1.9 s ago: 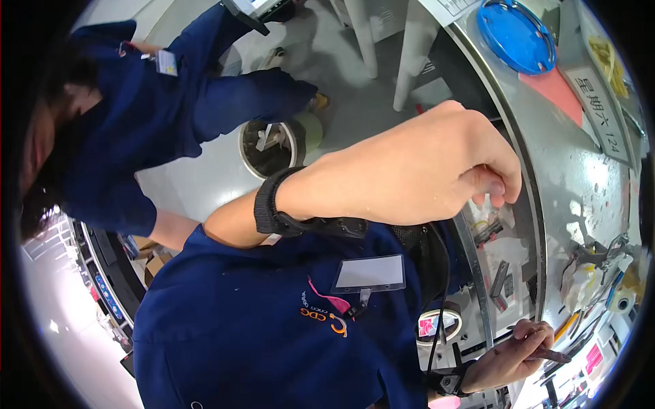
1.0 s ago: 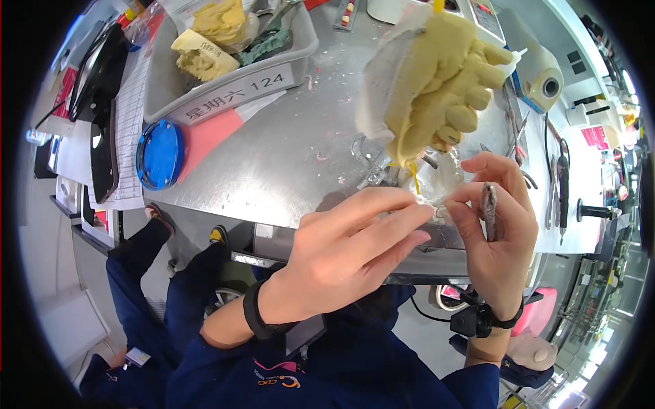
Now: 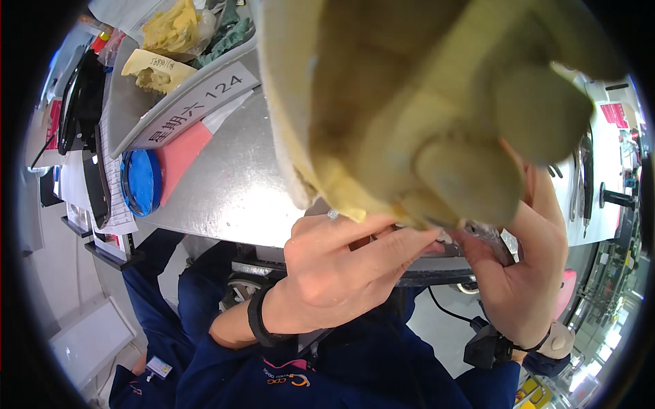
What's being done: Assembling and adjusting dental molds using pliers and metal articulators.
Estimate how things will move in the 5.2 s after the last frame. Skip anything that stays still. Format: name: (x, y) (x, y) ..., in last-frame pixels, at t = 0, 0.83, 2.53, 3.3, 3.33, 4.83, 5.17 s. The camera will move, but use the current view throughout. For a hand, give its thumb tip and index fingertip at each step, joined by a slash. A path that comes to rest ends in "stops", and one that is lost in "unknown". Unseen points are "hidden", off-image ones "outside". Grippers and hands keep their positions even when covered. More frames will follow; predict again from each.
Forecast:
dark-handled wire-bending pliers: (493, 243) (479, 270) (491, 263) (554, 248) (553, 250) stops
left hand: (414, 247)/(416, 224) (417, 231)/(427, 216) (407, 234)/(418, 213) (423, 227)/(433, 209) (425, 227)/(434, 208) (426, 250)/(440, 199) (437, 240)/(445, 211)
right hand: (465, 241)/(462, 196) (439, 246)/(455, 219) (448, 240)/(461, 211) (502, 242)/(496, 227) (505, 244)/(496, 229) (533, 246)/(513, 247) (531, 246)/(510, 252)

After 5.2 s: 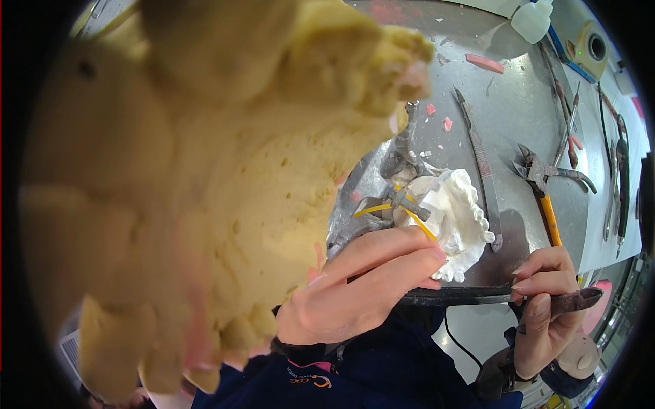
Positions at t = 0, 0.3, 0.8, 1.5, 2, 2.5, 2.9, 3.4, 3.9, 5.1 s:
dark-handled wire-bending pliers: (568, 302) (566, 301) (565, 306) (567, 304) (568, 310) (560, 307) (518, 319) (510, 332) (519, 318) (515, 335)
small bent wire clasp: hidden hidden hidden hidden hidden hidden (452, 244) (444, 242) (451, 227) (449, 251)
left hand: (430, 276)/(433, 252) (423, 278)/(433, 256) (426, 266)/(432, 249) (430, 269)/(431, 253) (426, 268)/(425, 254) (421, 264)/(430, 251) (413, 261)/(420, 245) (415, 260)/(422, 244) (423, 239)/(428, 222) (419, 261)/(427, 248)
right hand: (538, 292)/(519, 291) (537, 291)/(517, 289) (536, 296)/(515, 290) (540, 297)/(517, 288) (540, 303)/(518, 289) (496, 274)/(516, 256) (453, 266)/(479, 243) (441, 270)/(470, 248) (444, 255)/(478, 231) (445, 276)/(476, 257)

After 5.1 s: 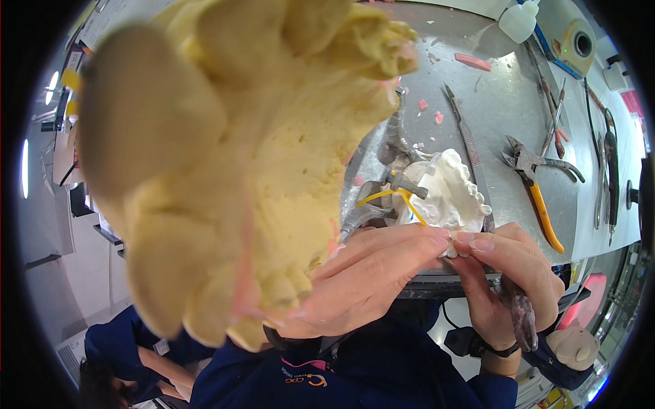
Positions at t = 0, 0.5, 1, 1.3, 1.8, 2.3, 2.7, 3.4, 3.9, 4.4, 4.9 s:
dark-handled wire-bending pliers: (520, 312) (557, 304) (474, 317) (458, 316) (454, 319) (451, 321) (449, 320) (460, 314) (588, 214) (587, 189) (583, 163)
metal wax spatula with reddish handle: (551, 106) (551, 106) (551, 106) (551, 106) (551, 106) (551, 106) (551, 106) (551, 106) (551, 106) (541, 78) (591, 82)
small bent wire clasp: (450, 237) hidden hidden hidden hidden hidden hidden (443, 303) (418, 294) (388, 281) (326, 241)
left hand: (421, 249)/(429, 234) (414, 246)/(422, 233) (425, 294)/(436, 287) (427, 308)/(439, 298) (428, 309)/(438, 301) (420, 303)/(433, 301) (420, 300)/(430, 299) (416, 310)/(428, 303) (383, 276)/(401, 269) (373, 285)/(382, 274) (317, 244)/(314, 233)
right hand: (447, 262)/(476, 239) (502, 268)/(506, 256) (455, 332)/(458, 319) (451, 333)/(451, 320) (444, 333)/(450, 321) (433, 333)/(444, 324) (435, 334)/(437, 326) (452, 335)/(458, 318) (577, 220)/(587, 222) (546, 99)/(554, 99) (595, 92)/(590, 85)

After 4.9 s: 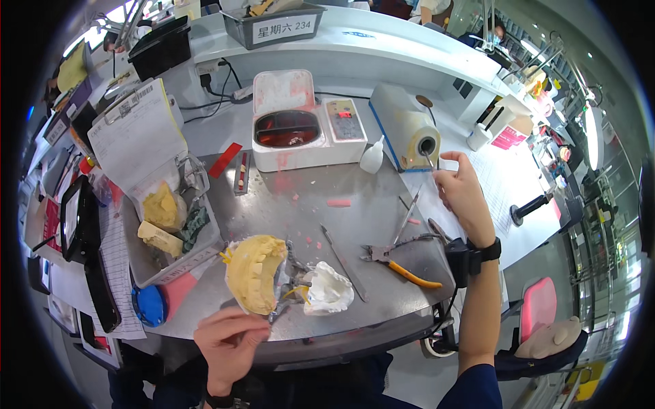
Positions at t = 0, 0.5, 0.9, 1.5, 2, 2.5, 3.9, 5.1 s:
metal wax spatula with reddish handle: (434, 172) (462, 153) (459, 149) (405, 108) (347, 101) (414, 263) (456, 257) (401, 229)
small bent wire clasp: (271, 325) (246, 304) (247, 308) (241, 301) (240, 302) hidden hidden (342, 292)
left hand: (266, 328)/(263, 321) (243, 311)/(234, 299) (244, 312)/(235, 302) (244, 308)/(235, 300) (239, 308)/(231, 298) (261, 335)/(264, 330) (316, 334)/(315, 327) (330, 302)/(332, 291)
right hand: (440, 176)/(439, 171) (448, 145)/(442, 145) (447, 147)/(444, 147) (401, 110)/(399, 107) (342, 105)/(344, 102) (414, 265)/(417, 255) (444, 265)/(446, 256) (357, 306)/(346, 290)

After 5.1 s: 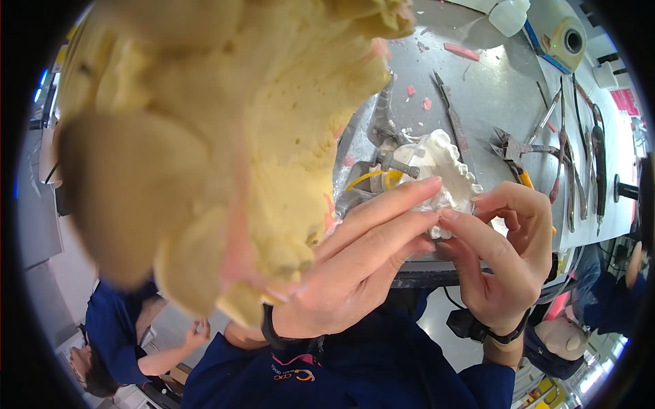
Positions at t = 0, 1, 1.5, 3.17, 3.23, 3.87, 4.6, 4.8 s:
left hand: (417, 227)/(428, 210) (417, 211)/(428, 203) (415, 206)/(431, 194) (421, 208)/(429, 196) (421, 208)/(429, 196) (421, 212)/(423, 192) (417, 212)/(425, 198) (372, 288)/(326, 224)
right hand: (451, 239)/(450, 214) (451, 233)/(446, 205) (450, 224)/(448, 199) (458, 217)/(448, 198) (457, 217)/(449, 198) (443, 224)/(448, 198) (444, 227)/(448, 198) (431, 245)/(486, 169)

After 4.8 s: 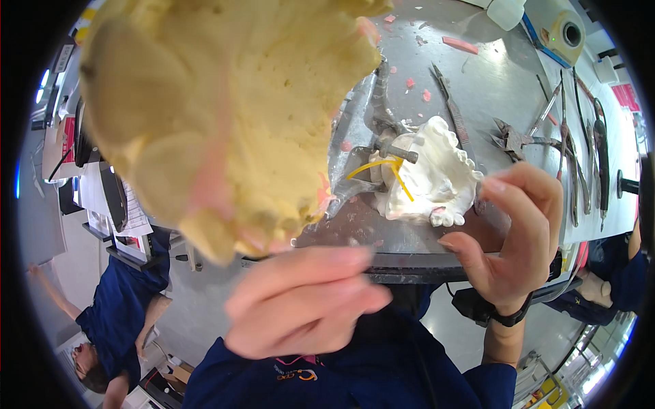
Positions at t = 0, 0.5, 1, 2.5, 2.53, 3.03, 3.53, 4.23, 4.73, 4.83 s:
metal articulator with yellow and white dental casts: (325, 138) (405, 156) (496, 270) (344, 122) stops
left hand: (370, 294)/(321, 233) (344, 315)/outside (438, 334)/(591, 225) (101, 68)/(191, 30) (81, 103)/(157, 64) (302, 229)/(301, 208) (188, 232)/(190, 226) (207, 207)/(222, 215) (231, 184)/(233, 188) (224, 186)/(228, 187)
right hand: (431, 249)/(483, 171) (424, 237)/(484, 127) (441, 342)/(551, 134) unknown

